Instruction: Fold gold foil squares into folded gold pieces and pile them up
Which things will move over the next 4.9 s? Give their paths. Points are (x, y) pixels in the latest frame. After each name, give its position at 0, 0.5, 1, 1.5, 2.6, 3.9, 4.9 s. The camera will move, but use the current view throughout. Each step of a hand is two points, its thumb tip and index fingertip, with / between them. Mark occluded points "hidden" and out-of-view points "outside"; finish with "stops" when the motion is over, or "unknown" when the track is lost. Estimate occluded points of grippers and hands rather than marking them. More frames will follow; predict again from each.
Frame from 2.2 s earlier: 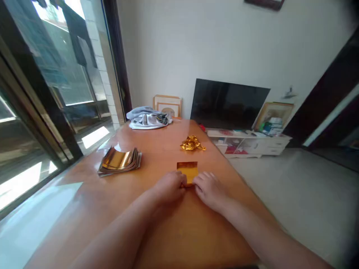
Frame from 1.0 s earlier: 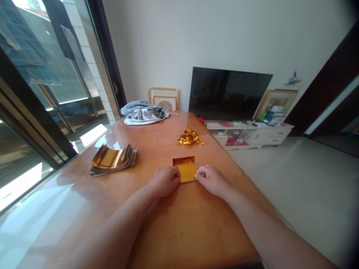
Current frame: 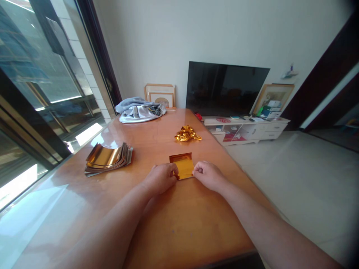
left hand: (173, 178)/(177, 176) (185, 182)/(189, 183) (184, 181)/(187, 183) (184, 182)/(187, 183) (182, 182)/(184, 183) (163, 178)/(168, 184) (171, 177)/(173, 177)
right hand: (196, 173)/(197, 175) (196, 172)/(197, 175) (201, 171)/(194, 171) (200, 180)/(192, 179) (202, 180)/(193, 169) (182, 193)/(174, 184) (185, 192)/(178, 182)

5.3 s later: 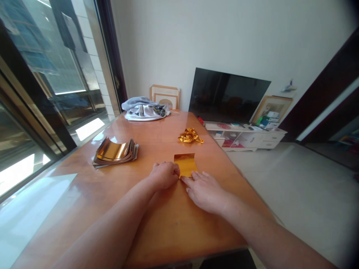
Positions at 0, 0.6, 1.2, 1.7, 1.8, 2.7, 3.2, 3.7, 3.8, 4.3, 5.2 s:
gold foil square with white back: (186, 166) (186, 166) (185, 166) (185, 164) (184, 163) (179, 164) (181, 163) (188, 163) (189, 172) stops
left hand: (176, 176)/(178, 177) (176, 177)/(178, 178) (174, 176)/(177, 178) (175, 177)/(178, 177) (176, 175)/(179, 175) (176, 159)/(177, 160) (176, 158)/(177, 157) (176, 168)/(185, 158) (175, 172)/(184, 166) (185, 189)/(188, 183) (184, 181)/(185, 186)
right hand: (187, 188)/(183, 178) (202, 184)/(200, 176) (201, 172)/(203, 176) (200, 170)/(201, 173) (199, 169)/(200, 169) (182, 174)/(190, 156) (188, 169)/(190, 171) (199, 171)/(195, 171) (198, 179)/(195, 179) (198, 182)/(196, 183) (202, 179)/(201, 182)

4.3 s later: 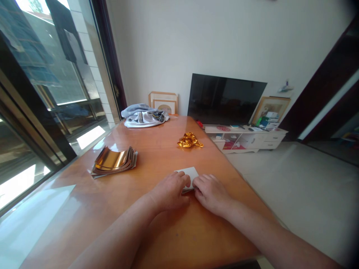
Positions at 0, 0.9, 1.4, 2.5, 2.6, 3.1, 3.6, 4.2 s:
left hand: (186, 197)/(188, 190) (184, 189)/(185, 193) (182, 186)/(183, 189) (183, 187)/(184, 190) (184, 187)/(184, 190) (182, 187)/(184, 190) (188, 189)/(197, 191) (190, 192)/(192, 197)
right hand: (199, 189)/(197, 190) (203, 186)/(202, 189) (201, 184)/(203, 187) (202, 184)/(203, 187) (202, 184)/(203, 187) (202, 184)/(203, 187) (203, 185)/(203, 187) (206, 181)/(207, 184)

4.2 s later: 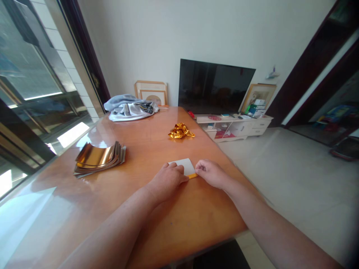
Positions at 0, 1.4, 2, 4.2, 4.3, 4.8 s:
left hand: (182, 182)/(184, 186) (176, 182)/(179, 186) (168, 180)/(174, 184) (179, 184)/(181, 189) unknown
right hand: (198, 170)/(199, 172) (191, 188)/(187, 174) (171, 213)/(179, 179) (194, 189)/(193, 178) (194, 176)/(195, 177) (178, 167)/(178, 160)

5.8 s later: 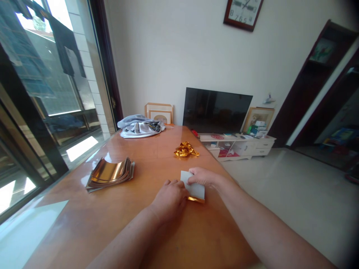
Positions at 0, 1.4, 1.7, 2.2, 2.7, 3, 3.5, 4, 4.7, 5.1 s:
gold foil square with white back: (193, 187) (190, 199) (189, 201) (191, 202) (192, 200) (192, 199) (192, 199) (189, 198) (187, 193) (186, 194)
left hand: (185, 199)/(190, 202) (173, 192)/(179, 177) (172, 193)/(180, 177) (176, 193)/(180, 198) (177, 198)/(180, 202) (176, 199)/(180, 203) (180, 197)/(181, 201) (178, 199)/(182, 199) (181, 185)/(181, 194) (177, 195)/(181, 186)
right hand: (189, 184)/(188, 181) (195, 184)/(189, 182) (192, 188)/(187, 186) (193, 191)/(188, 192) (199, 189)/(194, 191) (209, 192)/(206, 190) (206, 198)/(199, 192) (202, 199)/(200, 201) (194, 191)/(198, 198) (193, 192)/(198, 196)

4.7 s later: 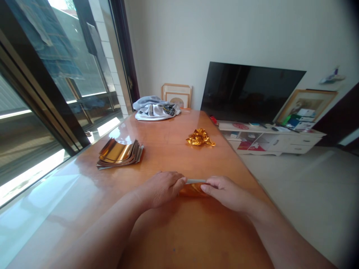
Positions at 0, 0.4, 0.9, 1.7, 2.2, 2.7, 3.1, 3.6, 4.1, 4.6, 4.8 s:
left hand: (186, 179)/(185, 188) (181, 188)/(187, 178) (186, 185)/(183, 188) (188, 194)/(191, 199) (189, 195)/(190, 200) (194, 196)/(195, 199) (194, 203)/(198, 195) (194, 215)/(194, 194) (193, 217)/(193, 195) (193, 219)/(193, 199) (194, 218)/(192, 201)
right hand: (202, 187)/(206, 196) (201, 188)/(207, 193) (203, 187)/(209, 191) (204, 187)/(209, 191) (205, 184)/(208, 186) (213, 177)/(212, 180) (207, 191)/(205, 192) (208, 193)/(203, 190) (207, 195)/(201, 187) (207, 195)/(203, 191) (207, 194)/(203, 190)

